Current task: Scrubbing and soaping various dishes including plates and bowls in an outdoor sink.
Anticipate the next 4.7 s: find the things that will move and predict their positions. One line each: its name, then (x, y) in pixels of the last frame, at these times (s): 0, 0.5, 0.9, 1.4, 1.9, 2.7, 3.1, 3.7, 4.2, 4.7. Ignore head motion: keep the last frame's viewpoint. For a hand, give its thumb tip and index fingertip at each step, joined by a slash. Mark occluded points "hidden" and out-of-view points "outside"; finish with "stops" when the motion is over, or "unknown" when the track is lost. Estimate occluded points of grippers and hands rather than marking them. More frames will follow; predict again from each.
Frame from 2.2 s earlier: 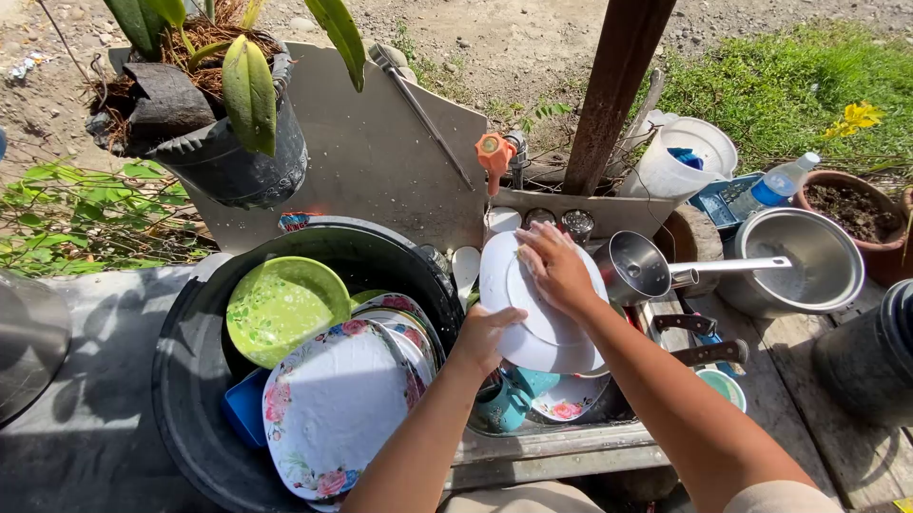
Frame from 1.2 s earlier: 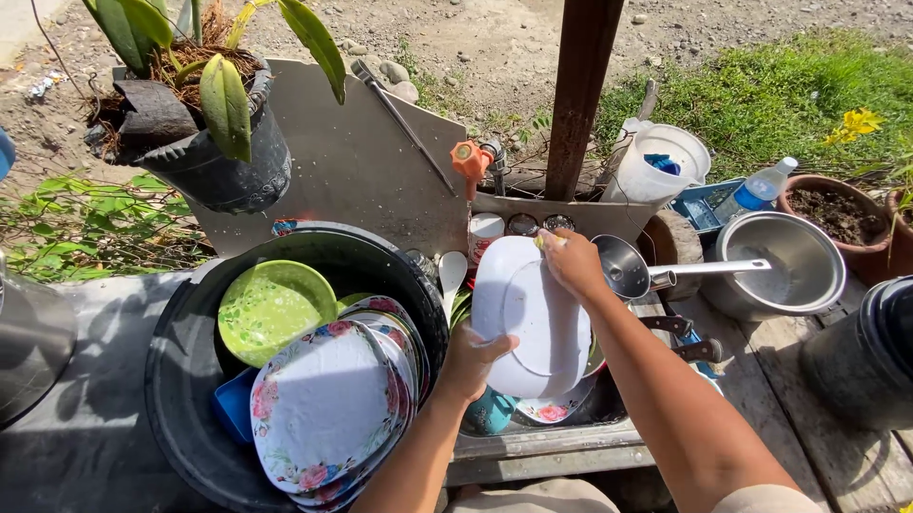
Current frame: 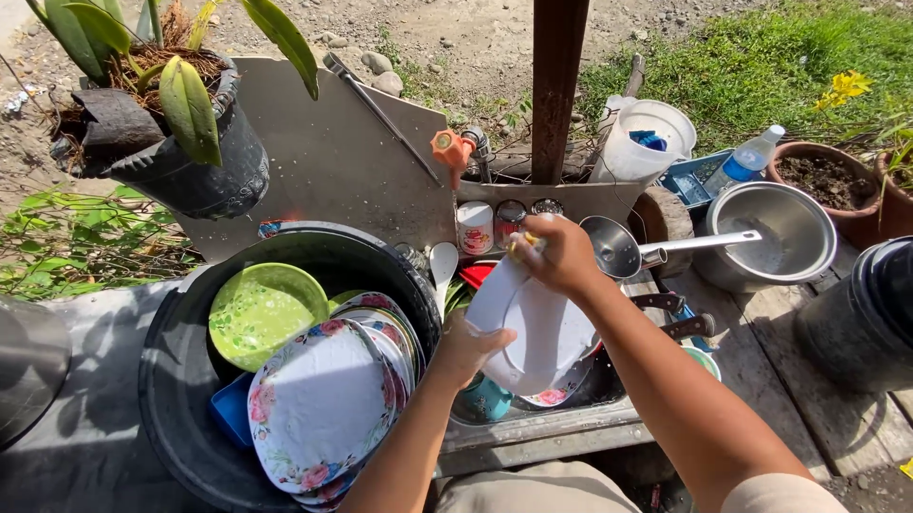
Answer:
white square plate with floral rim: (531, 322) (531, 317) (530, 336) (521, 332) (492, 308) (504, 303) stops
yellow sponge: (525, 242) (482, 303) (531, 260) (494, 292) (514, 280) (563, 260) (543, 279) (539, 284) (535, 288) (520, 294)
left hand: (514, 336)/(510, 321) (503, 337)/(496, 312) (510, 354)/(505, 334) (494, 336)/(492, 316) (475, 327)/(471, 303) (476, 333)/(472, 304) (478, 331)/(472, 299) (481, 332)/(475, 298) (477, 330)/(469, 296) (477, 328)/(474, 301)
right hand: (514, 246)/(524, 244) (494, 276)/(490, 247) (534, 249)/(542, 240) (509, 272)/(507, 244) (519, 290)/(520, 248) (556, 265)/(559, 249) (547, 302)/(545, 279) (545, 300)/(542, 281) (545, 316)/(537, 294) (536, 324)/(523, 296)

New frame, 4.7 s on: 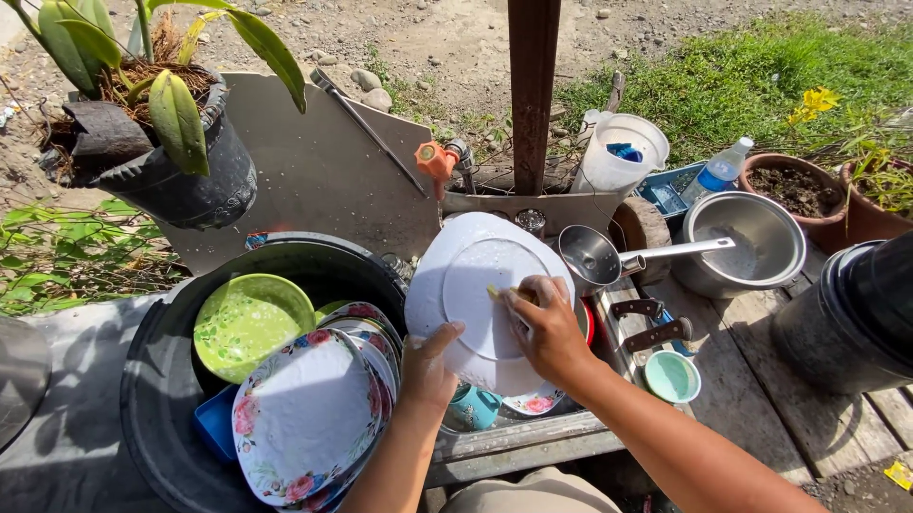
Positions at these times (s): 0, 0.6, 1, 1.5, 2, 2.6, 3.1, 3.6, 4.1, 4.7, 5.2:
white square plate with floral rim: (488, 302) (495, 298) (471, 299) (471, 284) (443, 291) (460, 321) (500, 372) (498, 375) (507, 364) (492, 342) (472, 312)
yellow sponge: (499, 294) (522, 245) (545, 251) (552, 246) (435, 360) (493, 268) hidden hidden hidden (430, 341) (455, 337)
left hand: (457, 327)/(456, 302) (475, 333)/(470, 303) (440, 340)/(441, 311) (448, 339)/(440, 303) (405, 311)/(428, 299) (399, 324)/(428, 311) (447, 378)/(458, 362) (431, 395)/(435, 381) (443, 385)/(449, 360) (442, 363)/(446, 336) (399, 316)/(431, 306)
right hand: (515, 323)/(501, 296) (510, 277)/(520, 230) (538, 273)/(540, 237) (538, 232)/(533, 239) (454, 380)/(434, 347) (472, 290)/(494, 246) (434, 286)/(421, 295) (400, 299)/(410, 307) (394, 309)/(402, 312) (435, 317)/(428, 275) (481, 340)/(471, 318)

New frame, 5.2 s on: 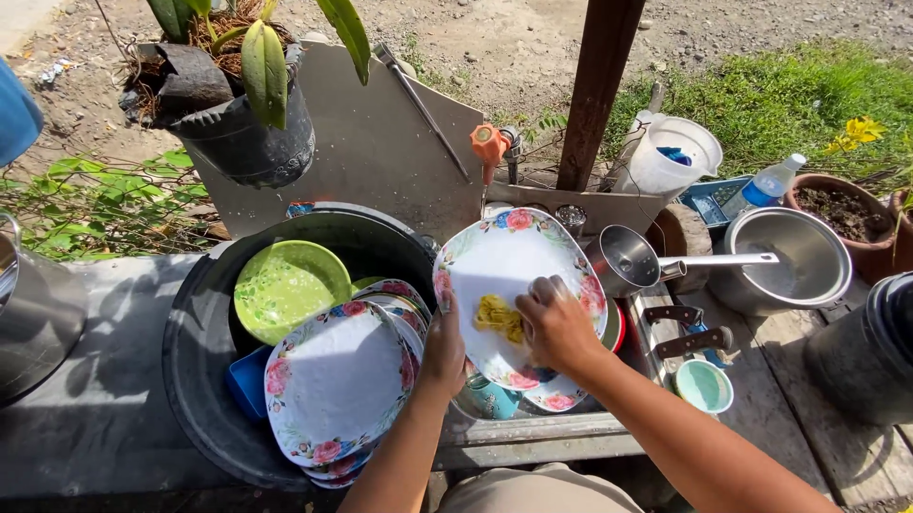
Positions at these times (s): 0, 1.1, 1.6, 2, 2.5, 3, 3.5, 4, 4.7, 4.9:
white square plate with floral rim: (518, 295) (504, 292) (493, 284) (499, 286) (506, 277) (525, 277) (516, 269) (505, 280) (517, 281) (485, 282)
yellow sponge: (499, 318) (518, 289) (491, 314) (497, 311) (496, 315) (496, 319) (488, 324) (517, 326) (507, 333) (517, 331)
left hand: (447, 291)/(475, 286) (446, 296)/(474, 293) (437, 293)/(465, 288) (449, 293)/(471, 293) (488, 310)/(496, 302) (481, 304)/(498, 307) (472, 303)/(485, 306) (455, 296)/(471, 304) (480, 311)/(489, 310) (438, 302)/(449, 304)
right hand: (525, 323)/(517, 300) (510, 302)/(522, 287) (488, 378)/(491, 315) (512, 372)/(496, 314) (514, 354)/(499, 329) (508, 353)/(499, 332) (515, 356)/(496, 335) (543, 352)/(530, 333) (518, 361)/(495, 332) (533, 358)/(526, 339)

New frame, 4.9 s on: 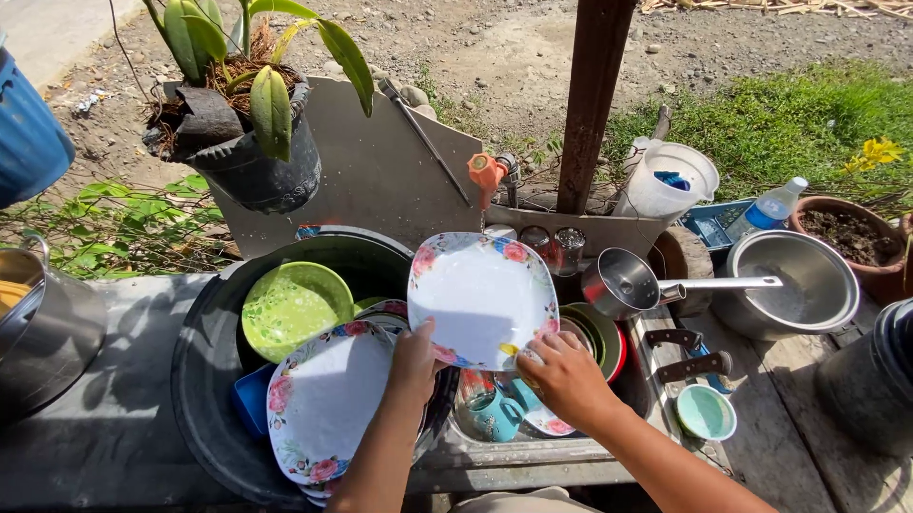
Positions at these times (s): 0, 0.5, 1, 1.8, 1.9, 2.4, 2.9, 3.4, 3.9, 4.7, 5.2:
white square plate with floral rim: (482, 301) (490, 308) (516, 314) (509, 326) (490, 328) (476, 340) (417, 331) (419, 336) (365, 370) (341, 389) (341, 389)
yellow sponge: (512, 351) (517, 308) (475, 299) (437, 322) (465, 272) (436, 271) (401, 316) (361, 366) (424, 316) (696, 390) (704, 381)
left hand: (437, 321)/(448, 322) (447, 329)/(464, 328) (489, 358)/(491, 345) (461, 366)/(466, 354) (446, 369)/(457, 350) (437, 379)/(446, 360) (372, 374)/(382, 348) (370, 371)/(381, 347) (297, 379)/(293, 379) (590, 358)/(576, 337) (569, 319)/(566, 328)
right hand: (528, 377)/(521, 359) (532, 331)/(526, 293) (496, 329)/(476, 299) (441, 339)/(433, 311) (470, 280)/(473, 263) (443, 273)/(449, 272) (374, 356)/(369, 339) (378, 367)/(371, 352) (406, 327)/(420, 312) (688, 379)/(710, 369) (708, 401)/(704, 376)

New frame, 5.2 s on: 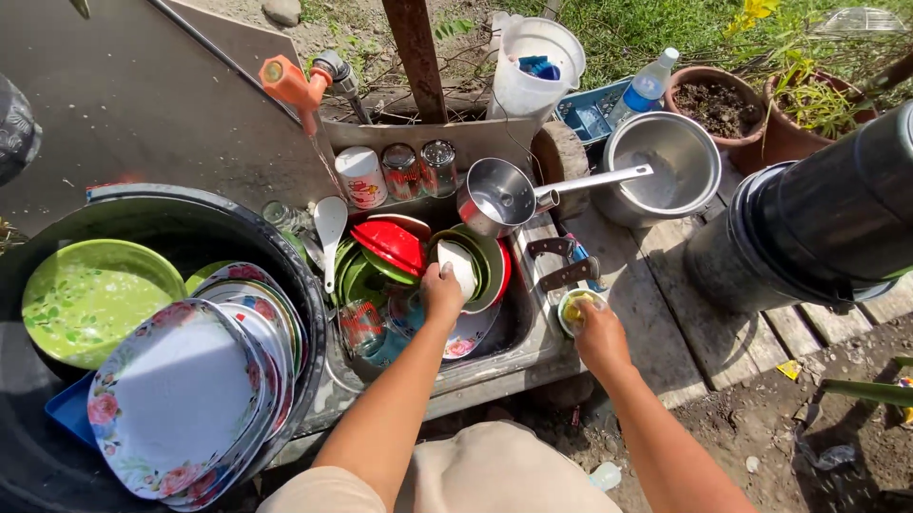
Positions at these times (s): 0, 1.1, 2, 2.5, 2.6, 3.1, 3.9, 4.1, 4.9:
yellow sponge: (578, 306) (325, 258) (274, 265) (291, 250) (302, 250) (352, 251) (321, 252) (326, 265) (343, 315)
small beige bowl: (455, 268) (339, 303) (319, 265) (311, 278) (305, 275) (313, 286) (332, 299) (326, 322) (357, 276)
left hand: (448, 264)/(448, 272) (317, 281)/(341, 274) (294, 256)/(328, 252) (298, 261)/(321, 261) (271, 260)/(310, 260) (262, 262)/(299, 250) (312, 278)/(327, 287) (310, 286)/(326, 291) (324, 267)/(362, 252)
right hand: (581, 325)/(578, 302) (328, 265)/(319, 239) (271, 287)/(274, 272) (289, 258)/(297, 243) (210, 321)/(224, 311) (358, 268)/(353, 250) (325, 253)/(322, 243) (328, 251)/(341, 260) (315, 301)/(338, 294)

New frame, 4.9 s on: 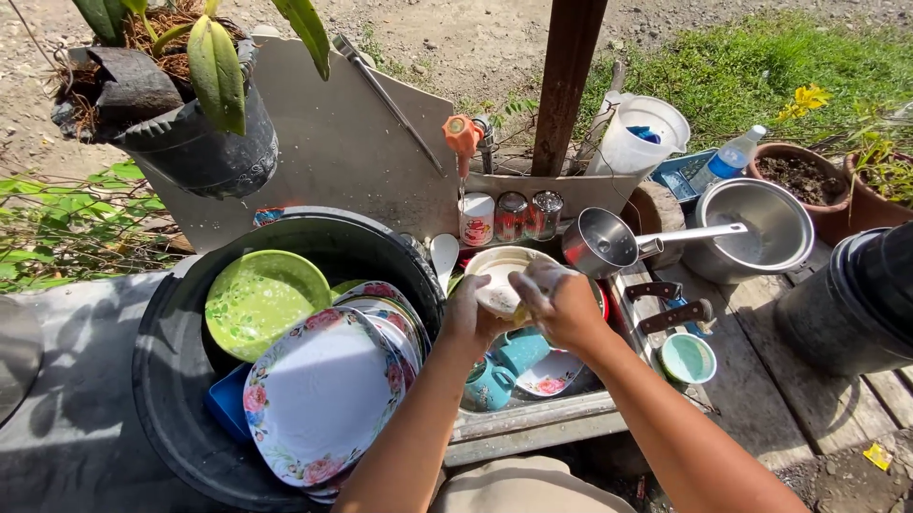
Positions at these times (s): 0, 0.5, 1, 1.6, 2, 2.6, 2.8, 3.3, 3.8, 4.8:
yellow sponge: (522, 308) (523, 275) (518, 319) (528, 337) (530, 328) (533, 322) (535, 323) (541, 323) (537, 326) (488, 319)
small beige bowl: (508, 284) (544, 292) (518, 298) (539, 317) (541, 307) (545, 303) (547, 304) (555, 303) (543, 301) (488, 287)
green dish soap tub: (686, 358) (686, 358) (686, 358) (688, 334) (682, 315) (697, 320) (702, 341) (693, 344) stops
left hand: (482, 274)/(507, 266) (505, 280)/(514, 263) (485, 286)/(485, 276) (509, 304)/(514, 297) (510, 294)/(516, 285) (513, 289)/(516, 280) (516, 289)/(520, 283) (516, 289)/(527, 281) (506, 282)/(510, 268) (450, 262)/(456, 259)
right hand: (502, 293)/(514, 291) (538, 278)/(535, 260) (530, 347)/(522, 321) (658, 343)/(718, 315) (700, 321)/(668, 293) (703, 337)/(685, 295) (687, 370)/(713, 318) (636, 334)/(649, 331) (534, 332)/(531, 319) (506, 329)/(493, 305)

